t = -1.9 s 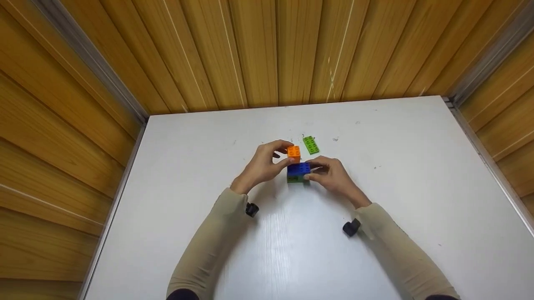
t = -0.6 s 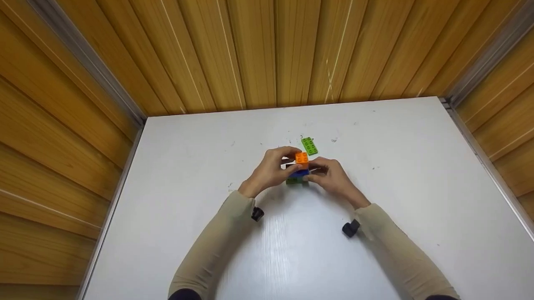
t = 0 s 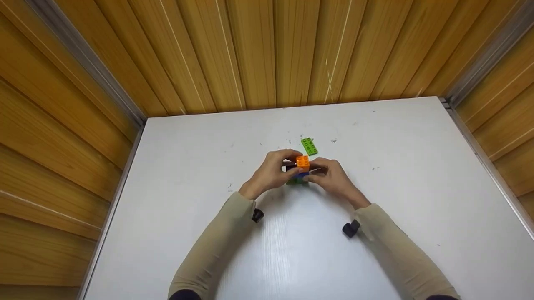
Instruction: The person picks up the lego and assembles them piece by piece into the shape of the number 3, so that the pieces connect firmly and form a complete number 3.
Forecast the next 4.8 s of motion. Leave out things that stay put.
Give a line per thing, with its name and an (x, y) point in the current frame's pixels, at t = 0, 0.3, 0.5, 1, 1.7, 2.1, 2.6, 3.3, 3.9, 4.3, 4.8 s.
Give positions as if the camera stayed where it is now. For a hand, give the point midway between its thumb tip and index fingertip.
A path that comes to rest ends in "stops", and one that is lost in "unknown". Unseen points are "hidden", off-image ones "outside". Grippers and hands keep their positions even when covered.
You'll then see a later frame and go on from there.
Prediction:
left hand: (309, 166) (309, 167) (310, 167) (311, 168) (312, 169) (312, 169) (311, 170) (312, 165) (313, 146) (307, 158) (305, 174)

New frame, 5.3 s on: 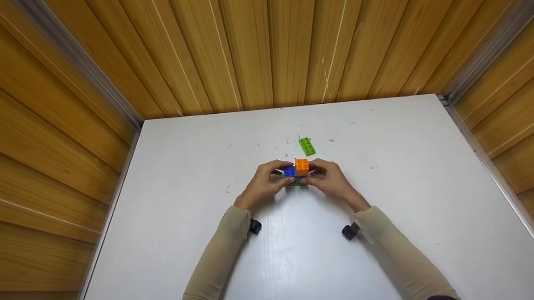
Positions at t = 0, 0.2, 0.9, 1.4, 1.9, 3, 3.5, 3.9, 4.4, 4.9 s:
lime green flat lego plate: (307, 147) (307, 147) (307, 147) (307, 147) (307, 146) (308, 147) (307, 143) (303, 143) (299, 149) (296, 157)
right hand: (305, 176) (306, 176) (314, 166) (316, 159) (312, 152) (315, 151) (315, 148) (311, 147) (307, 154) (304, 162)

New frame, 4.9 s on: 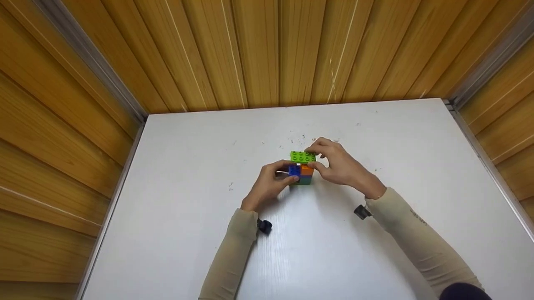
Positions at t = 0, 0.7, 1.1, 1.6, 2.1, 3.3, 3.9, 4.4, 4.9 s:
orange lego brick: (307, 170) (307, 170) (307, 170) (307, 170) (307, 170) (306, 171) (306, 171) (307, 166) (305, 159)
right hand: (310, 163) (310, 166) (310, 166) (310, 165) (309, 167) (310, 166) (312, 175) (313, 171) (312, 167)

